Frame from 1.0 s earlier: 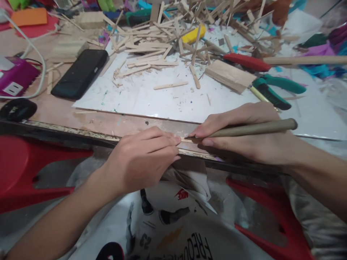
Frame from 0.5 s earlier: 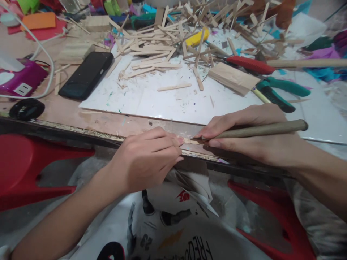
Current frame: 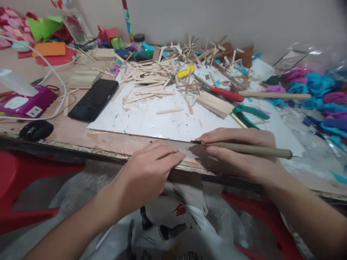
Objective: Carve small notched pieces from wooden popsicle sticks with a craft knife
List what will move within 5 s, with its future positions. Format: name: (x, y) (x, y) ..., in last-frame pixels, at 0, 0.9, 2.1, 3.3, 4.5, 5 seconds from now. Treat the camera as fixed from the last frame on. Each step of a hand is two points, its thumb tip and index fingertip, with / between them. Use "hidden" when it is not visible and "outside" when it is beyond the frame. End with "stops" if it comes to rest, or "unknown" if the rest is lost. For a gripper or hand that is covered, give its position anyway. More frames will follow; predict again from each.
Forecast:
craft knife with olive-green handle: (242, 149) (236, 161) (218, 169) (218, 143) stops
thin wooden popsicle stick: (183, 158) (181, 149) (179, 147) (178, 151) stops
left hand: (172, 160)/(182, 159) (172, 151)/(174, 157) (162, 154)/(170, 161) (165, 148)/(168, 160) (166, 146)/(169, 157) (167, 147)/(171, 155)
right hand: (203, 150)/(200, 143) (200, 152)/(198, 150) (187, 154)/(186, 157) (188, 153)/(189, 144) (186, 153)/(186, 145) (186, 153)/(185, 145)

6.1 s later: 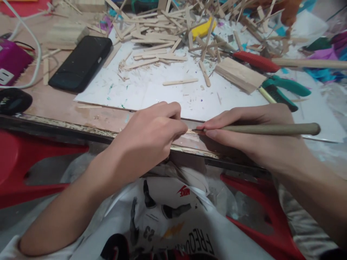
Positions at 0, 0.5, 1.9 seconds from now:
craft knife with olive-green handle: (256, 129) (257, 123) (253, 155)
left hand: (172, 126)/(173, 142) (172, 127)/(176, 141) (175, 132)/(180, 140)
right hand: (203, 131)/(207, 128) (202, 126)/(207, 124) (207, 140)/(203, 135)

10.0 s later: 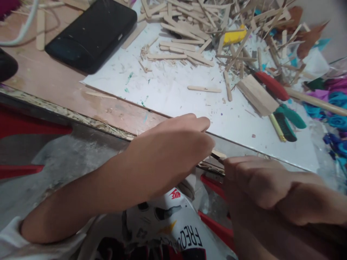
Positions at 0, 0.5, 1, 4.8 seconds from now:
craft knife with olive-green handle: hidden (297, 159) (291, 163) (305, 188)

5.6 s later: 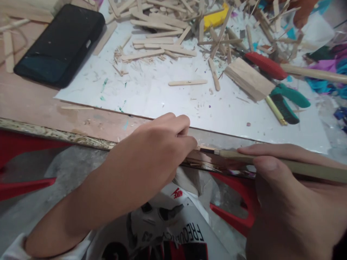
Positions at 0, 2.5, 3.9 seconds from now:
left hand: (177, 144)/(183, 157) (186, 140)/(191, 154) (182, 142)/(182, 157)
right hand: (245, 151)/(248, 150) (234, 157)/(237, 150) (227, 152)/(231, 150)

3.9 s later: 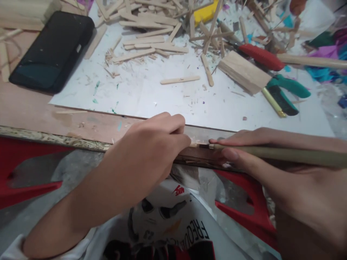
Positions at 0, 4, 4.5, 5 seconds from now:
craft knife with olive-green handle: (277, 154) (266, 179) (271, 175) (276, 172)
left hand: (176, 139)/(178, 155) (178, 150)/(186, 157) (182, 152)/(182, 162) (175, 146)/(184, 161)
right hand: (221, 147)/(225, 145) (207, 180)/(208, 159) unknown

